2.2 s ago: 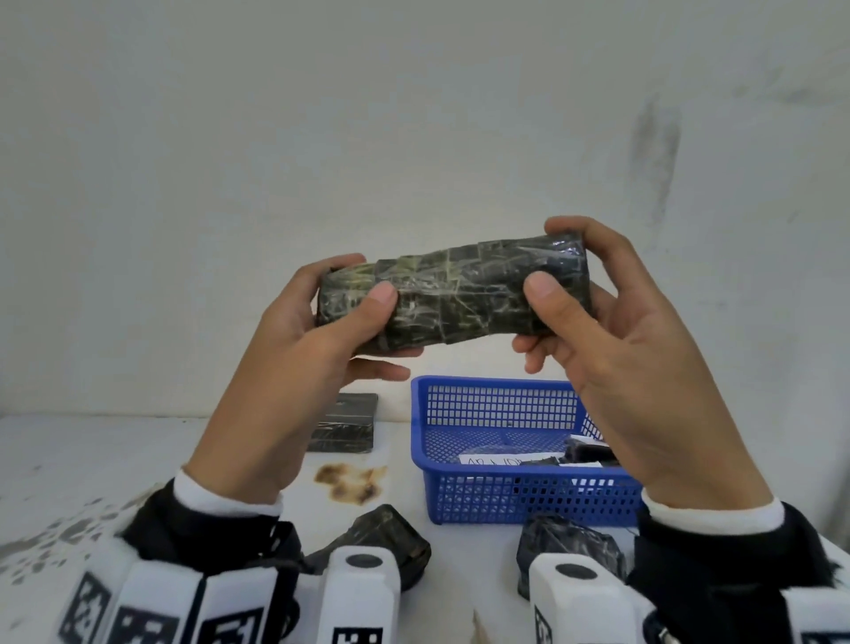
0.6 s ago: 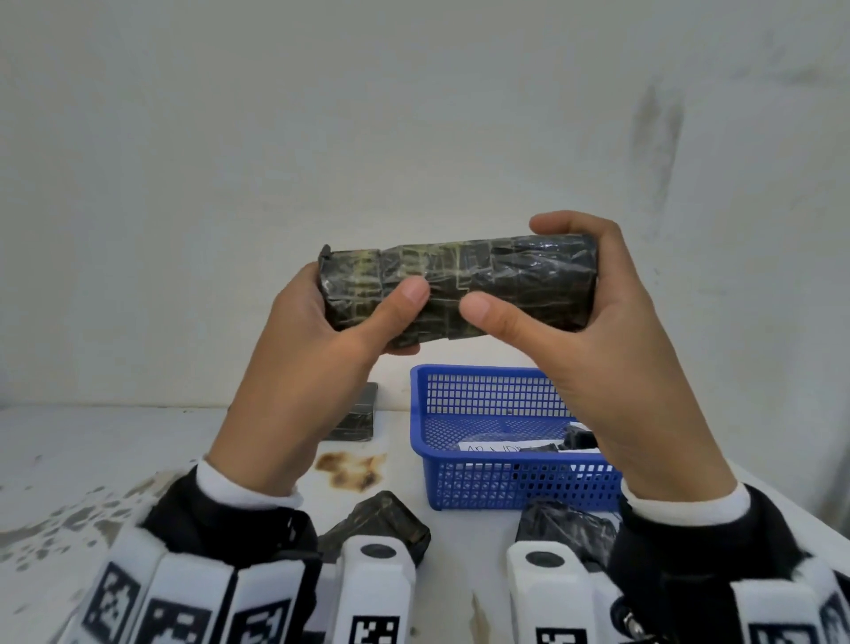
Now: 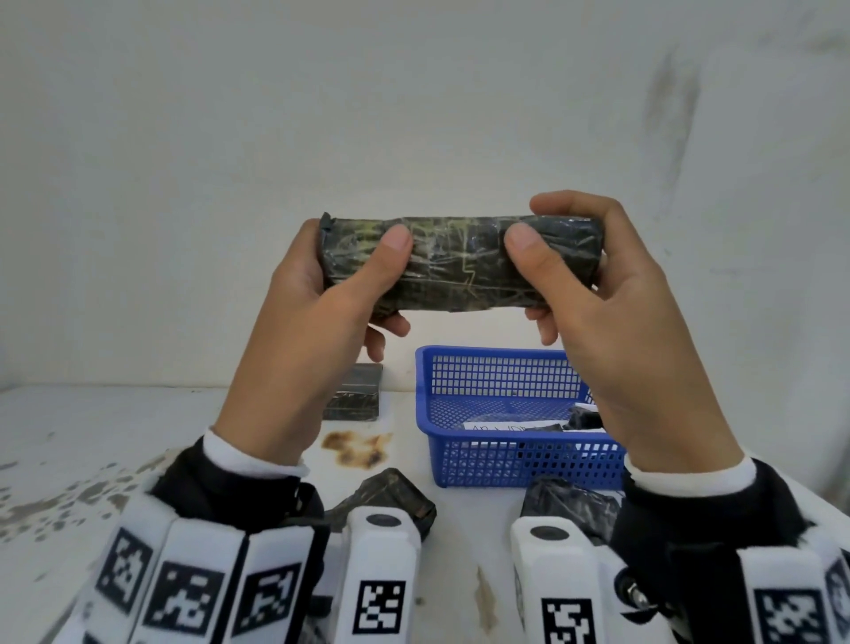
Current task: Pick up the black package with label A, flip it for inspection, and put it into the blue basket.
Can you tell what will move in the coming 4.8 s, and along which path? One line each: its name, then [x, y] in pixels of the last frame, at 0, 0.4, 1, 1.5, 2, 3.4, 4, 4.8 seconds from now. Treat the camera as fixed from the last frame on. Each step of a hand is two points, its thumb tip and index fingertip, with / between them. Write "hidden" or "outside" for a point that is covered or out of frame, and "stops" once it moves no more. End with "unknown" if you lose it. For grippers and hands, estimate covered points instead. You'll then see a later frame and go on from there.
long black package labeled A: [461, 262] [461, 263] [458, 249] [463, 256] [463, 267] [455, 271] [455, 317] [467, 288]
left hand: [402, 232]/[394, 243] [418, 243]/[398, 243] [402, 224]/[406, 231] [362, 205]/[402, 239] [413, 240]/[415, 257] [398, 236]/[385, 241] [419, 244]/[428, 207] [447, 244]/[472, 224]
right hand: [514, 236]/[527, 210] [522, 225]/[525, 221] [525, 220]/[530, 190] [555, 215]/[533, 215] [526, 238]/[522, 210] [527, 238]/[516, 248] [462, 298]/[447, 291] [495, 269]/[465, 241]

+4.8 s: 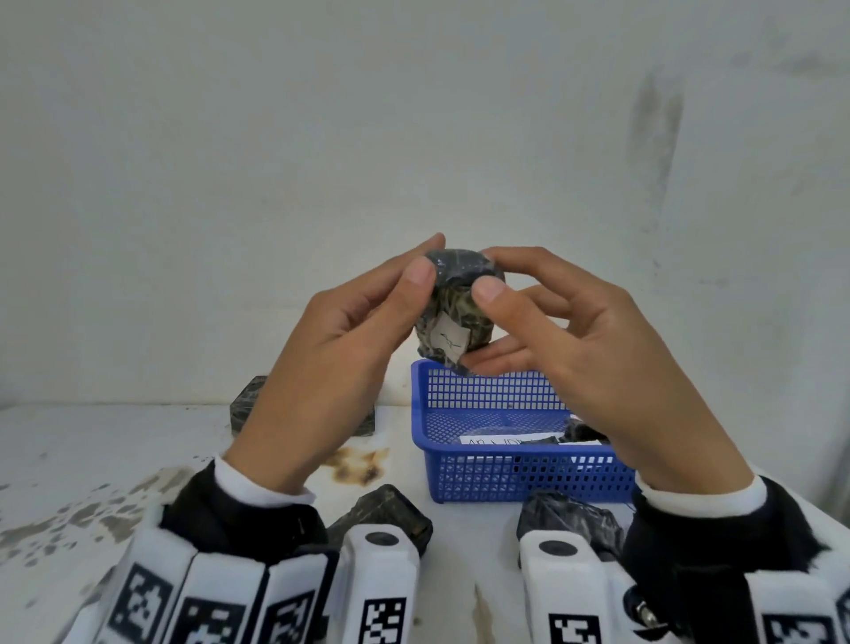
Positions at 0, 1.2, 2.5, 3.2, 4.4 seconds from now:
long black package labeled A: [457, 308] [463, 285] [465, 314] [444, 311] [448, 315]
left hand: [436, 267]/[461, 246] [442, 304]/[449, 271] [471, 287]/[460, 266] [431, 287]/[443, 289] [438, 297]/[421, 302]
right hand: [482, 292]/[454, 263] [459, 309]/[472, 239] [498, 263]/[481, 272] [450, 298]/[447, 295] [449, 314]/[445, 267]

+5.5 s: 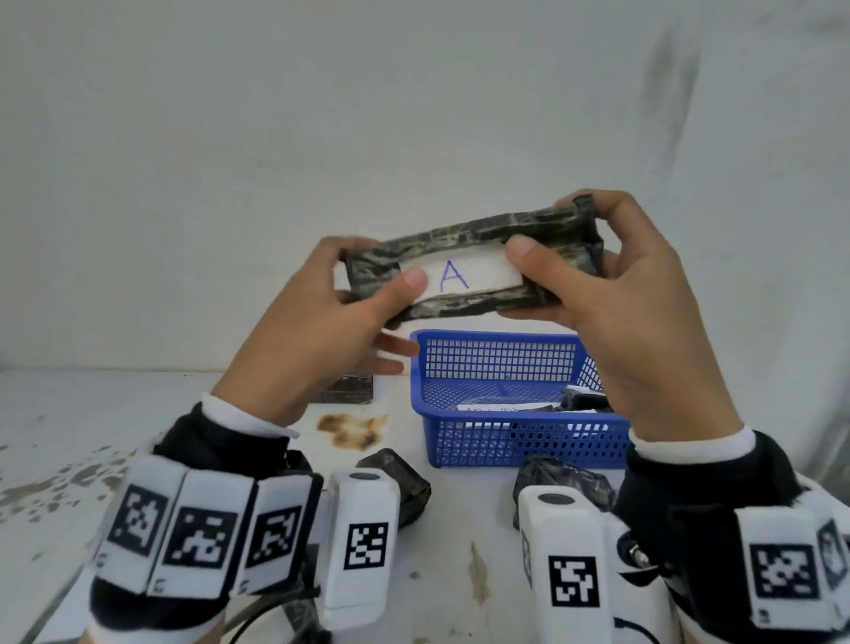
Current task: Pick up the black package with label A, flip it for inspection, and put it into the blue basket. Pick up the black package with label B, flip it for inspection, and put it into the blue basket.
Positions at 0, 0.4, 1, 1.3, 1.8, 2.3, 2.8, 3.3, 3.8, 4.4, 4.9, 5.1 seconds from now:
long black package labeled A: [473, 263] [441, 266] [492, 289] [593, 312] [559, 365] [518, 388] [512, 395] [513, 403] stops
square black package labeled B: [563, 481] [563, 481] [563, 481] [563, 481] [563, 481] [563, 481] [563, 481] [563, 481] [563, 481] [563, 481] [551, 457] [533, 342]
left hand: [426, 267]/[390, 250] [411, 249]/[367, 228] [409, 261]/[404, 262] [415, 331]/[400, 323] [428, 366]/[400, 360] [425, 370]/[413, 376] [426, 371]/[415, 381] [427, 377]/[417, 380] [424, 373]/[410, 379] [414, 376]/[405, 370] [456, 422]/[443, 438] [430, 306]/[469, 379]
right hand: [512, 246]/[548, 216] [486, 277]/[505, 224] [537, 292]/[547, 271] [599, 316]/[592, 304] [587, 359]/[558, 352] [544, 396]/[532, 386] [541, 398]/[531, 392] [566, 383]/[546, 371] [599, 402]/[559, 378] [596, 448]/[610, 459] [583, 453]/[589, 435] [576, 334]/[595, 308]

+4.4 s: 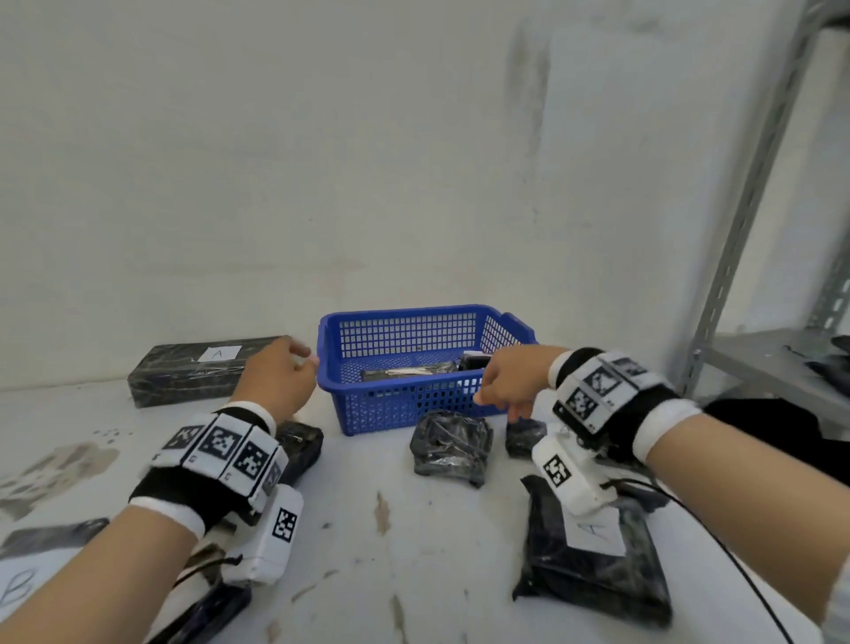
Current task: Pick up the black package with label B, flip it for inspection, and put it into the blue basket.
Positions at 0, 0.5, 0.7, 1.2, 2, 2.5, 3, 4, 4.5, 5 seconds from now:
square black package labeled B: [452, 446] [429, 409] [382, 317] [321, 291] [320, 263] [316, 271] [318, 289] [301, 261] [316, 275] [314, 258]
left hand: [314, 357]/[307, 353] [344, 392]/[340, 408] [294, 295]/[352, 353] [310, 278]/[301, 237] [340, 284]/[286, 194] [311, 262]/[291, 211] [299, 259]/[289, 235] [290, 246]/[293, 244] [297, 258]/[311, 242] [320, 269]/[272, 210]
right hand: [474, 398]/[487, 405] [456, 402]/[461, 388] [422, 307]/[430, 285] [349, 280]/[357, 210] [336, 299]/[353, 203] [336, 293]/[342, 203] [343, 253]/[337, 228] [331, 267]/[336, 240] [344, 251]/[337, 256] [330, 262]/[362, 170]

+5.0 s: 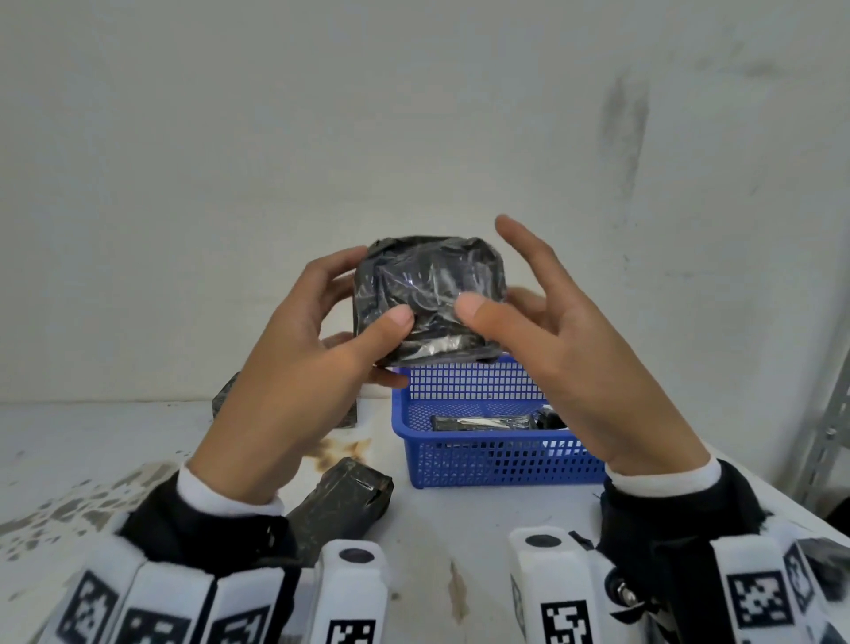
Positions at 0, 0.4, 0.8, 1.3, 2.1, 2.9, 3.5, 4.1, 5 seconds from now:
square black package labeled B: [430, 300] [435, 305] [434, 312] [423, 329] [429, 319] [427, 326] [424, 308] [426, 323] [414, 301]
left hand: [439, 312]/[387, 249] [415, 300]/[404, 258] [408, 280]/[408, 272] [412, 303]/[397, 288] [412, 289]/[397, 272] [405, 282]/[420, 269] [436, 297]/[395, 262] [413, 300]/[406, 259] [387, 290]/[396, 279]
right hand: [449, 305]/[482, 210] [442, 322]/[459, 238] [474, 296]/[457, 260] [460, 298]/[446, 278] [460, 291]/[451, 244] [455, 305]/[438, 286] [449, 324]/[475, 211] [445, 333]/[448, 262] [454, 291]/[445, 250]

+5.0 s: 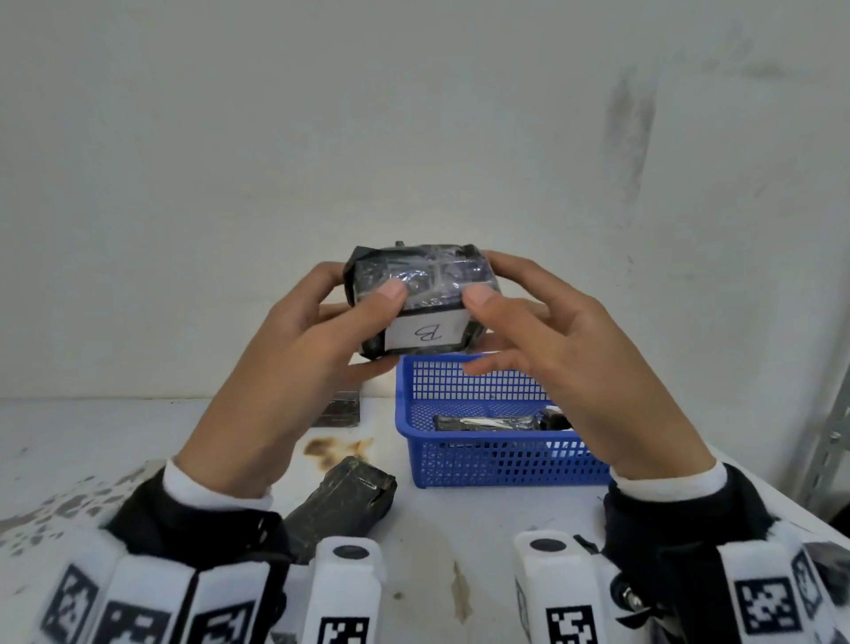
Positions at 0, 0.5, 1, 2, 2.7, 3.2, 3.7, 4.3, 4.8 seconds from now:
square black package labeled B: [422, 300] [432, 315] [429, 315] [434, 332] [435, 307] [433, 311] [437, 317] [439, 310] [436, 323]
left hand: [396, 289]/[404, 278] [411, 292]/[422, 297] [441, 302]/[399, 255] [406, 280]/[396, 279] [410, 283]/[389, 255] [405, 287]/[406, 288] [422, 277]/[399, 279] [425, 308]/[403, 261] [408, 290]/[405, 259]
right hand: [463, 289]/[453, 249] [475, 296]/[455, 306] [463, 322]/[449, 271] [458, 309]/[454, 286] [473, 288]/[460, 255] [465, 291]/[469, 275] [458, 311]/[449, 286] [461, 315]/[478, 217] [457, 320]/[471, 269]

